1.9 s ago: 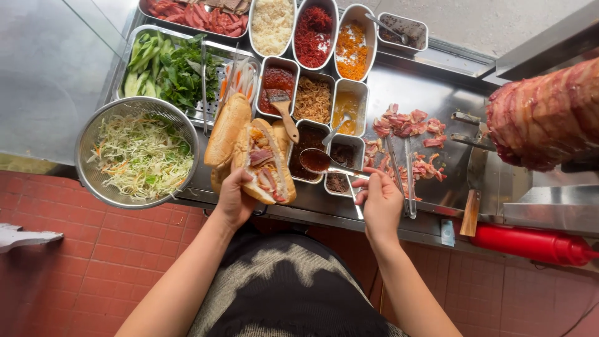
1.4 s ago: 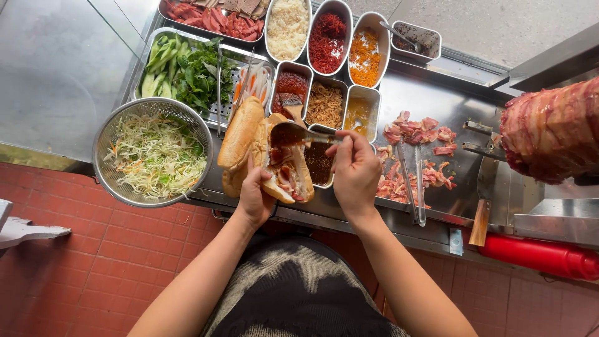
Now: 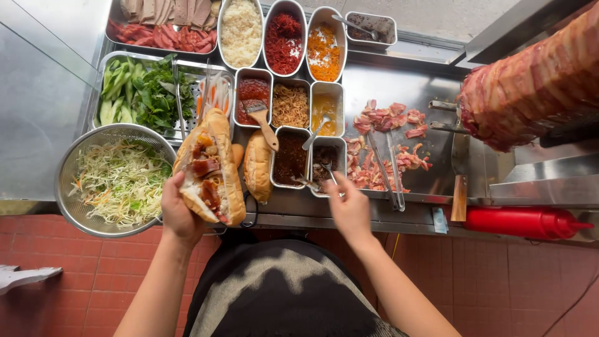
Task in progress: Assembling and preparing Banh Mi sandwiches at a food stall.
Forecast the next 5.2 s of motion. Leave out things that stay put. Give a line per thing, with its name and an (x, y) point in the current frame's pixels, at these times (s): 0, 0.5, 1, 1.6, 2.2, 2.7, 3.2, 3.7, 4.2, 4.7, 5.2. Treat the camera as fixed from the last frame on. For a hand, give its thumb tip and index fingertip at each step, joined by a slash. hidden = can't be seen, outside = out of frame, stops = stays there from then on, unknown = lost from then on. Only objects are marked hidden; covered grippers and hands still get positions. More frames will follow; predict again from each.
filled banh mi sandwich: (208, 174) (128, 162) (98, 155) (111, 126) (139, 86) (133, 85) (125, 99) (125, 103) (129, 89) (103, 79) (90, 93)
metal tongs: (387, 170) (396, 162) (232, 112) (216, 107) (197, 77) (137, 92) (215, 92) (214, 93) (137, 102) (119, 110) (93, 111)
bunch of pickled carrot and daikon strips: hidden hidden hidden hidden (156, 24) (100, 58) (115, 92) (115, 96) (118, 77) (82, 65) (71, 81)
bunch of pickled carrot and daikon strips: hidden hidden hidden hidden hidden hidden hidden (182, 72) (87, 53) (98, 76) (88, 91)
left hand: (179, 172)/(204, 157) (87, 169)/(114, 144) (56, 158)/(86, 136) (73, 121)/(105, 108) (112, 87)/(137, 78) (111, 98)/(137, 84) (92, 105)/(119, 88) (91, 110)/(121, 93) (104, 100)/(133, 86) (46, 82)/(95, 67) (26, 103)/(75, 80)
right hand: (329, 183)/(335, 174) (393, 185)/(400, 188) (241, 132)/(252, 120) (220, 127)/(231, 126) (204, 101)/(218, 90) (152, 123)/(168, 99) (224, 105)/(231, 105) (220, 112)/(229, 108) (157, 131)/(167, 116) (145, 147)/(149, 120) (116, 149)/(113, 119)

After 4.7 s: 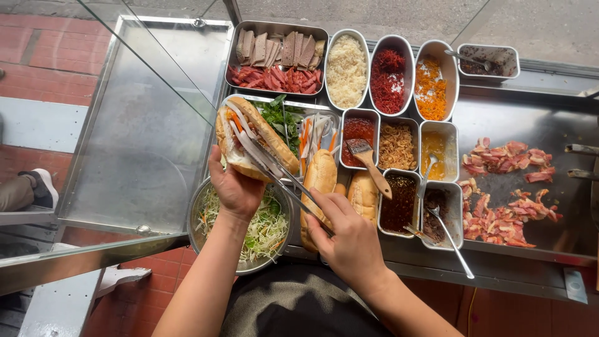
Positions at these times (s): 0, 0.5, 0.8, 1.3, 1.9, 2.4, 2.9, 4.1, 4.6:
filled banh mi sandwich: (255, 139) (244, 152) (236, 158) (222, 168) (211, 179) (225, 169) (248, 162) (276, 146) (272, 151)
metal tongs: (283, 178) (257, 177) (253, 182) (243, 193) (285, 175) (299, 167) (270, 184) (287, 170) (284, 175)
bunch of pickled carrot and daikon strips: (240, 127) (229, 142) (223, 150) (211, 156) (199, 166) (213, 164) hidden hidden hidden
bunch of pickled carrot and daikon strips: (251, 137) (241, 150) (236, 157) (220, 166) (211, 185) (225, 173) hidden hidden hidden
bunch of green herbs: hidden hidden hidden hidden (268, 131) (266, 132) (237, 148) (270, 128) (267, 137)
left hand: (215, 146)/(246, 126) (200, 166)/(232, 140) (198, 167)/(226, 145) (188, 175)/(220, 149) (176, 181)/(206, 154) (204, 174)/(215, 155) (227, 169)/(243, 152) (236, 142)/(272, 127) (246, 141)/(262, 130)
right hand: (309, 217)/(312, 190) (278, 214)/(277, 187) (272, 219)/(276, 189) (264, 224)/(263, 199) (290, 187)/(296, 169) (312, 187)/(314, 172) (293, 212)/(291, 184) (302, 206)/(304, 181) (293, 204)/(298, 178)

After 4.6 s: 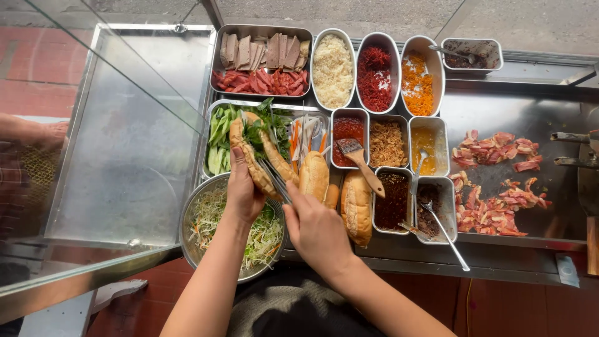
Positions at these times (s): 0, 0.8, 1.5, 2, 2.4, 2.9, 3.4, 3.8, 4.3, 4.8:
filled banh mi sandwich: (262, 156) (250, 155) (245, 152) (243, 154) (233, 161) (228, 168) (203, 173) (195, 189) (198, 192) (205, 175)
metal tongs: (275, 182) (266, 179) (262, 181) (257, 187) (249, 171) (237, 177) (239, 200) (260, 161) (247, 141) (251, 144)
bunch of green herbs: (256, 143) (245, 151) (237, 143) (244, 157) (237, 170) (218, 163) (198, 157) (194, 196) (191, 194) (203, 179)
cucumber strip: hidden hidden hidden hidden hidden hidden hidden hidden (229, 125) (215, 103)
left hand: (234, 148)/(251, 136) (234, 159)/(230, 136) (216, 152)/(240, 138) (207, 158)/(233, 141) (202, 159)/(234, 146) (205, 162)/(231, 145) (176, 161)/(202, 150) (160, 172)/(199, 162) (158, 183)/(198, 170) (184, 173)/(201, 163)
right hand: (286, 210)/(290, 183) (278, 209)/(281, 184) (278, 217)/(283, 191) (273, 222)/(273, 192) (269, 215)/(274, 183) (256, 219)/(258, 186) (271, 237)/(269, 211) (273, 177)/(276, 162) (255, 159)/(261, 148) (267, 168)/(272, 152)

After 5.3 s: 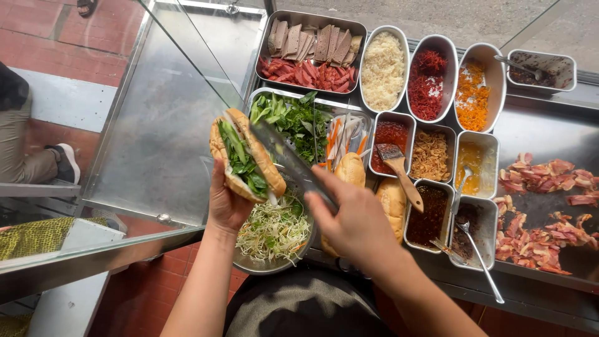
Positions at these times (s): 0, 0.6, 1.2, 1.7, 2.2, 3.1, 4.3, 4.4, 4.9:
filled banh mi sandwich: (246, 156) (242, 171) (248, 167) (270, 150) (362, 159) (440, 273) outside outside outside
metal tongs: (292, 164) (299, 141) (297, 129) (330, 208) (403, 207) outside outside outside outside
bunch of green herbs: (244, 166) (239, 179) (245, 175) (262, 153) (355, 163) hidden hidden hidden hidden
cucumber strip: (233, 141) (234, 155) (238, 151) (255, 138) hidden hidden hidden hidden hidden
cucumber strip: hidden (265, 115) (265, 114) (276, 160) (349, 143) (435, 241) outside outside hidden
left hand: (218, 158)/(242, 141) (208, 168)/(245, 153) (212, 166)/(249, 148) (231, 159)/(270, 131) (319, 162)/(359, 136) (409, 284)/(445, 251) outside outside outside
right hand: (309, 195)/(313, 168) (311, 160)/(313, 131) (324, 147)/(312, 126) (356, 239)/(352, 208) (417, 256)/(430, 220) outside outside outside outside

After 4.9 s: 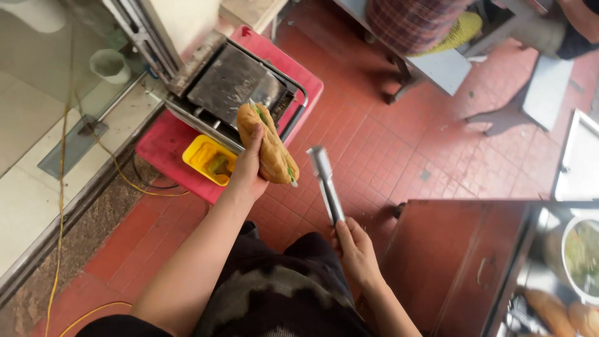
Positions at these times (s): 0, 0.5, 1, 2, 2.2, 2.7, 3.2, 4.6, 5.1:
filled banh mi sandwich: (267, 144) (246, 114) (284, 100) (237, 96) hidden hidden hidden hidden hidden
metal tongs: (328, 187) (300, 131) (329, 116) (260, 107) (268, 116) (276, 119) (359, 110) outside outside
sandwich press lid with handle: (238, 88) (238, 88) (238, 88) (210, 37) (226, 71) (232, 87) (230, 92) hidden hidden
left hand: (256, 130)/(268, 128) (237, 100)/(237, 99) (274, 87)/(273, 92) (216, 7)/(213, 50) (272, 106)/(263, 107) (279, 135)/(271, 128) (279, 139)/(270, 130) outside (576, 326)/outside
right hand: (342, 223)/(333, 228) (326, 134)/(331, 142) (355, 118)/(371, 121) (279, 117)/(286, 128) (280, 121)/(285, 130) (289, 122)/(295, 128) (367, 116)/(372, 133) outside outside

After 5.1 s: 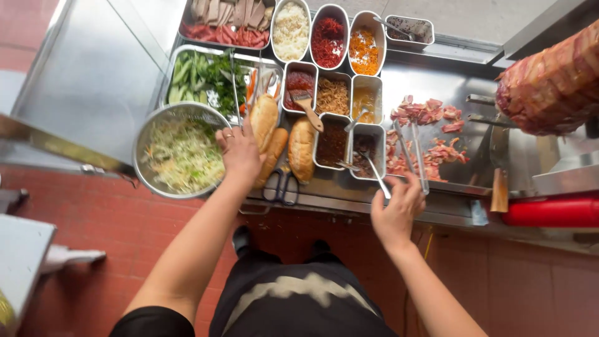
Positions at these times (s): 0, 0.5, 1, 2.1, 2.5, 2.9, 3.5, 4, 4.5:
plain baguette roll: (262, 122) (200, 122) (214, 134) (255, 139) (237, 124) (225, 141) (215, 170) (175, 181) (206, 192)
black-handled scissors: (283, 181) (271, 171) (279, 198) (271, 214) (266, 219) (263, 206) (253, 204) (282, 215) (274, 192)
left hand: (265, 153)/(241, 114) (175, 98)/(195, 101) (197, 115)/(228, 116) (238, 112)/(272, 119) (212, 98)/(250, 101) (199, 109)/(245, 111) (214, 137)/(242, 143) (163, 149)/(195, 153) (206, 173)/(232, 181)
right hand: (379, 193)/(389, 179) (261, 185)/(273, 175) (271, 217)/(270, 214) (258, 223)/(257, 237) (258, 228)/(259, 247) (251, 217)/(255, 236) (239, 217)/(248, 246) (271, 222)/(278, 241) (259, 213)/(279, 196)

